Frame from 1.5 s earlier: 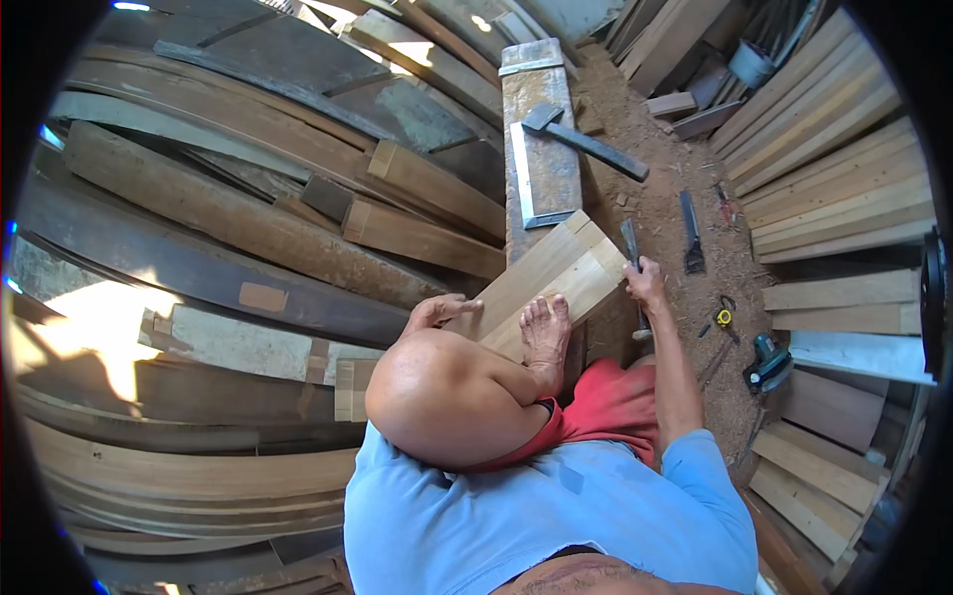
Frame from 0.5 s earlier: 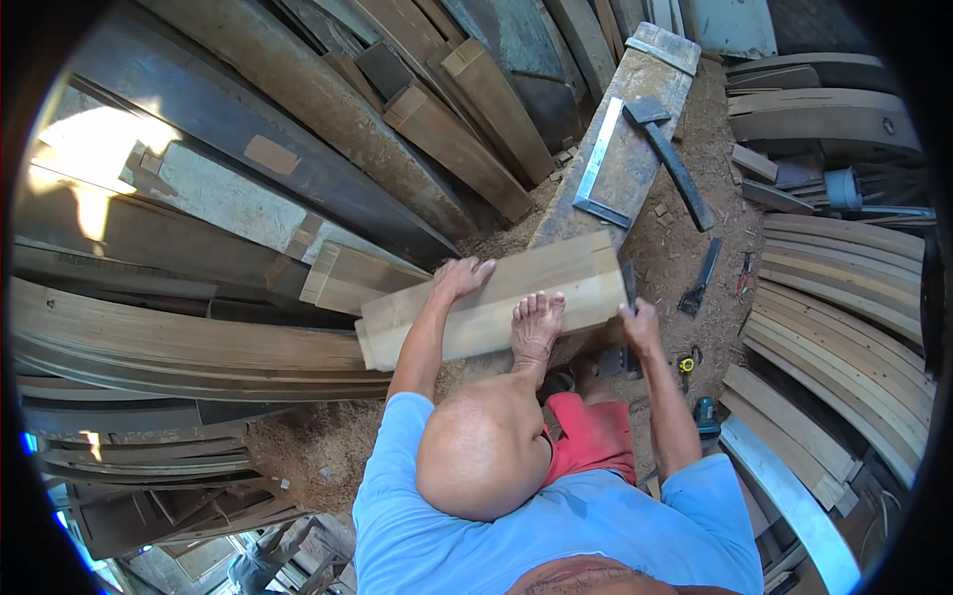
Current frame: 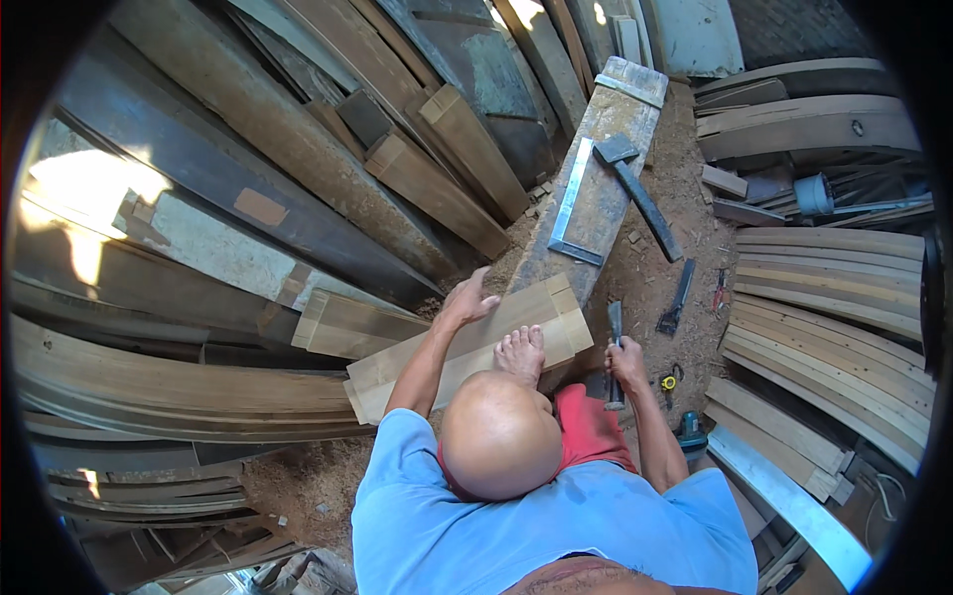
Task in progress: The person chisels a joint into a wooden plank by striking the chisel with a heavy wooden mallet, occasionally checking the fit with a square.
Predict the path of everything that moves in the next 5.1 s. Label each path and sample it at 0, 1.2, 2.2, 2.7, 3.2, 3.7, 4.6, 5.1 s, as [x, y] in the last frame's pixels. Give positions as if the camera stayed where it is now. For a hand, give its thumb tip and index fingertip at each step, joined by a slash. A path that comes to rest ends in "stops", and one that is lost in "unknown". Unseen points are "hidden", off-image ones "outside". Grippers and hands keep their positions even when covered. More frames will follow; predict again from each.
chisel with frayed handle end: [615, 353] [525, 243] [578, 247] [584, 252] [584, 255] [551, 249] [550, 256] [560, 264]
hatchet-shaped mallet with dark handle: [634, 190] [626, 197] [749, 290] [717, 268] [659, 268] [743, 291] [692, 294] [740, 311]
left hand: [499, 301]/[488, 271] [562, 244]/[552, 232] [602, 257]/[593, 249] [604, 261]/[593, 254] [610, 263]/[600, 255] [581, 252]/[566, 249] [579, 257]/[564, 255] [588, 267]/[575, 263]
right hand: [610, 343]/[609, 350] [630, 231]/[638, 227] [730, 270]/[745, 260] [678, 268]/[690, 257] [637, 283]/[649, 267] [693, 282]/[702, 277] [646, 296]/[650, 287] [756, 303]/[765, 294]

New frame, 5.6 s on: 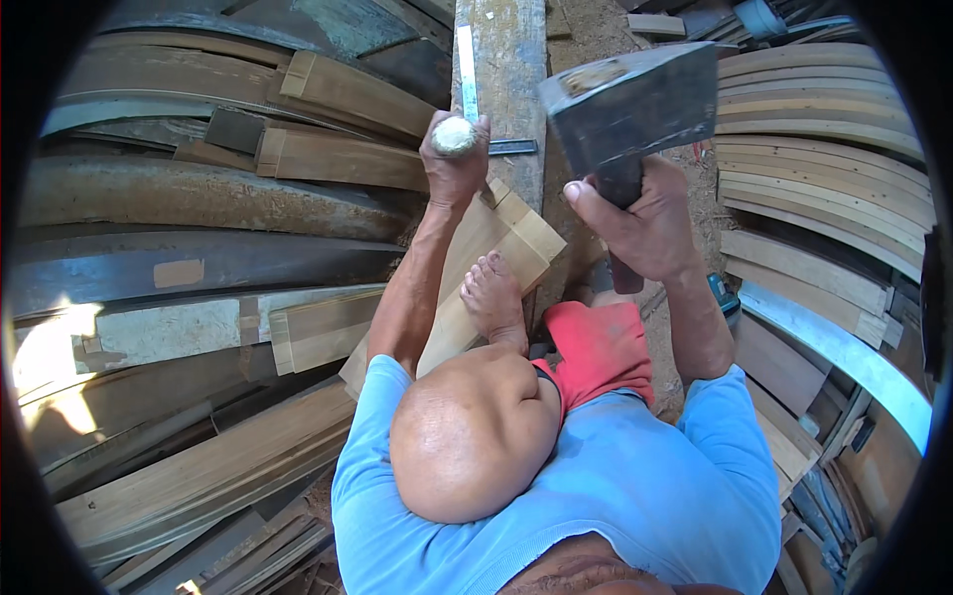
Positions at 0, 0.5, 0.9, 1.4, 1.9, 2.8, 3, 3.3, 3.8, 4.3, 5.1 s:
chisel with frayed handle end: [460, 147] [500, 133] [509, 133] [535, 132] [461, 148] [458, 213] [438, 164] [464, 164] [471, 178] [466, 180] [468, 203]
hatchet-shaped mallet with dark handle: [622, 149] [764, 170] [761, 160] [754, 87] [617, 140] [545, 191] [563, 153] [689, 157] [725, 144] [727, 128] [535, 172]
left hand: [494, 124]/[476, 130] [532, 125]/[512, 128] [540, 130]/[522, 129] [555, 138]/[534, 133] [499, 132]/[479, 138] [484, 181]/[487, 163] [483, 150]/[463, 146] [501, 148]/[481, 153] [506, 157]/[487, 160] [502, 161]/[484, 163] [502, 181]/[494, 159]
right hand: [578, 190]/[585, 186] [707, 159]/[718, 147] [758, 117]/[759, 106] [679, 53]/[675, 62] [583, 167]/[590, 155] [529, 206]/[523, 184] [532, 203]/[526, 177] [612, 175]/[612, 155] [634, 112]/[646, 103] [657, 89]/[660, 77] [529, 184]/[534, 167]

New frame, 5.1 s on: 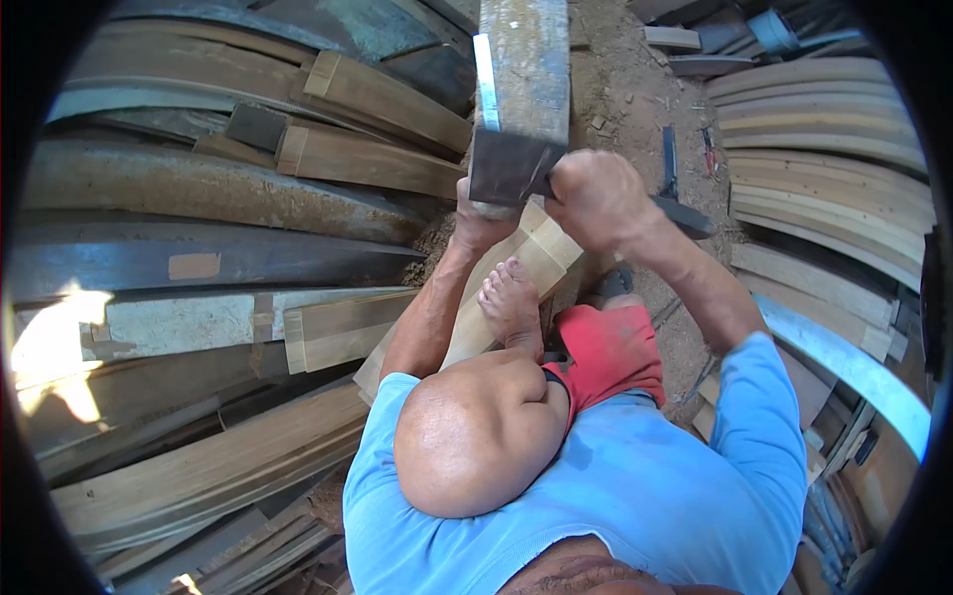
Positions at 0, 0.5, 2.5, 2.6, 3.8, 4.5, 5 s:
chisel with frayed handle end: [490, 210] [486, 148] [489, 183] [489, 186] [512, 176] [516, 226] [505, 177]
hatchet-shaped mallet with dark handle: [558, 181] [674, 151] [761, 159] [770, 160] [774, 208] [601, 184] [722, 173]
left hand: [524, 189]/[517, 167] [522, 130]/[500, 137] [523, 167]/[503, 172] [522, 168]/[503, 175] [547, 161]/[528, 168] [550, 195]/[536, 196] [540, 160]/[521, 166]
right hand: [553, 193]/[558, 177] [613, 161]/[623, 168] [682, 142]/[687, 134] [682, 140]/[686, 131] [732, 195]/[740, 188] [597, 204]/[597, 197] [671, 166]/[677, 173]

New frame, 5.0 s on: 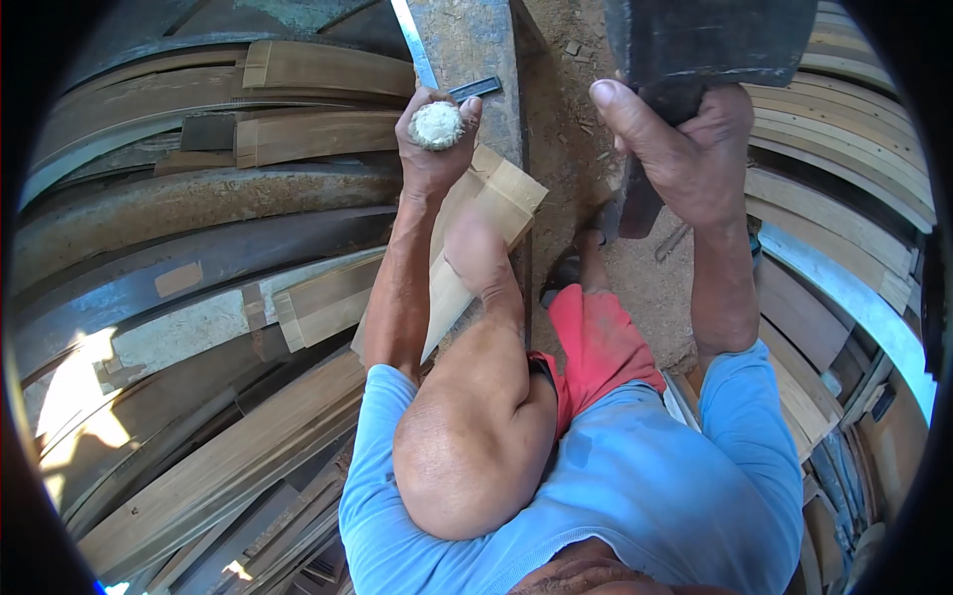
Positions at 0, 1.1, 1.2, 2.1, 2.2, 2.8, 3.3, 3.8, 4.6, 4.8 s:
chisel with frayed handle end: [438, 128] [424, 164] [414, 141] [462, 171] [444, 148] [480, 163] [490, 200] [460, 161] [514, 191] [597, 227]
hatchet-shaped mallet with dark handle: [677, 89] [522, 129] [557, 128] [542, 131] [583, 122] [764, 128] [599, 164] [647, 140] [626, 195] [610, 219]
left hand: [474, 102]/[455, 113] [461, 131]/[444, 128] [446, 109]/[428, 122] [495, 140]/[481, 118] [481, 122]/[458, 123] [518, 140]/[496, 148] [518, 174]/[510, 163] [498, 132]/[478, 145] [556, 167]/[537, 162] [626, 265]/[634, 257]
right hand: [599, 88]/[614, 96] [525, 160]/[513, 135] [532, 153]/[523, 125] [551, 161]/[554, 143] [558, 160]/[555, 134] [653, 129]/[665, 120] [556, 191]/[562, 163] [606, 169]/[597, 135] [590, 198]/[594, 196] [610, 195]/[594, 192]

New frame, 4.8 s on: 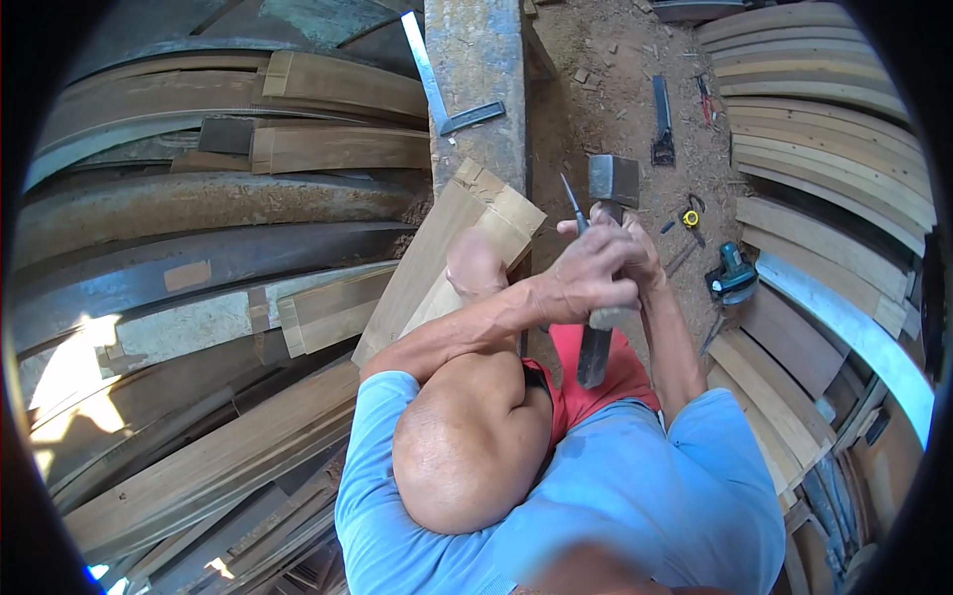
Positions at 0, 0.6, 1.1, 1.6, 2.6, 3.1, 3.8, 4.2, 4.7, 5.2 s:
light wooden plank with tenons: [441, 271] [441, 271] [451, 286] [444, 300] [430, 271] [444, 272] [447, 255] [450, 249] [461, 267] [468, 285]
chisel with frayed handle end: [593, 253] [625, 232] [576, 222] [579, 215] [546, 201] [558, 210] [601, 228] [613, 224] [604, 230] [568, 251]
hatchet-shaped mallet with dark handle: [606, 245] [632, 227] [589, 196] [584, 198] [552, 179] [551, 161] [609, 215] [623, 210] [607, 207] [580, 226]
left hand: [619, 289]/[626, 282] [443, 180]/[437, 174] [422, 273]/[402, 269] [428, 261]/[419, 275] [428, 299]/[398, 300] [434, 310]/[418, 282] [451, 290]/[440, 268] [449, 278]/[421, 250] [421, 257]/[400, 254] [419, 268]/[392, 258]
right hand: [607, 223]/[593, 219] [622, 197]/[623, 200] [561, 183]/[560, 171] [544, 181]/[549, 173] [514, 125]/[504, 114] [518, 137]/[510, 130] [569, 180]/[576, 177] [581, 181]/[591, 182] [567, 189]/[573, 190] [544, 208]/[556, 212]

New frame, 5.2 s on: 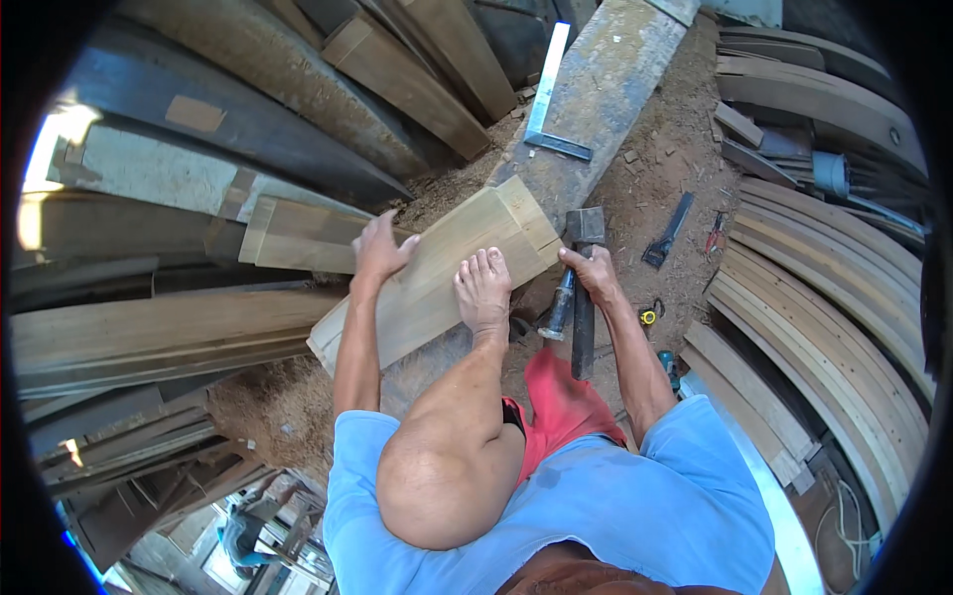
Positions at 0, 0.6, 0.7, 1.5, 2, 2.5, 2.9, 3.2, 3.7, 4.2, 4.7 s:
light wooden plank with tenons: [439, 278] [443, 271] [419, 262] [419, 262] [419, 262] [419, 262] [419, 262] [419, 262] [419, 262] [419, 262] [435, 264]
chisel with frayed handle end: [563, 297] [595, 314] [597, 308] [634, 392] hidden hidden hidden hidden hidden hidden [630, 345]
hatchet-shaped mallet with dark handle: [584, 283] [610, 316] [610, 313] [638, 358] [610, 353] [615, 345] [618, 338] [620, 334] [600, 380] [602, 378] [642, 353]
left hand: [421, 242]/[399, 218] [493, 190]/[491, 171] [520, 218]/[532, 192] [509, 284]/[512, 253] [461, 318]/[454, 287] [455, 340]/[441, 310] [454, 353]/[439, 323] [449, 338]/[439, 304] [487, 307]/[490, 263] [475, 313]/[479, 271] [537, 292]/[568, 244]
right hand: [563, 252]/[569, 261] [608, 270]/[606, 279] [615, 262]/[610, 272] [622, 373]/[635, 368] [599, 374]/[613, 368] [632, 353]/[638, 349] [636, 357]/[641, 352] [620, 362]/[623, 356] [586, 397]/[597, 391] [588, 393]/[601, 390] [641, 313]/[639, 320]

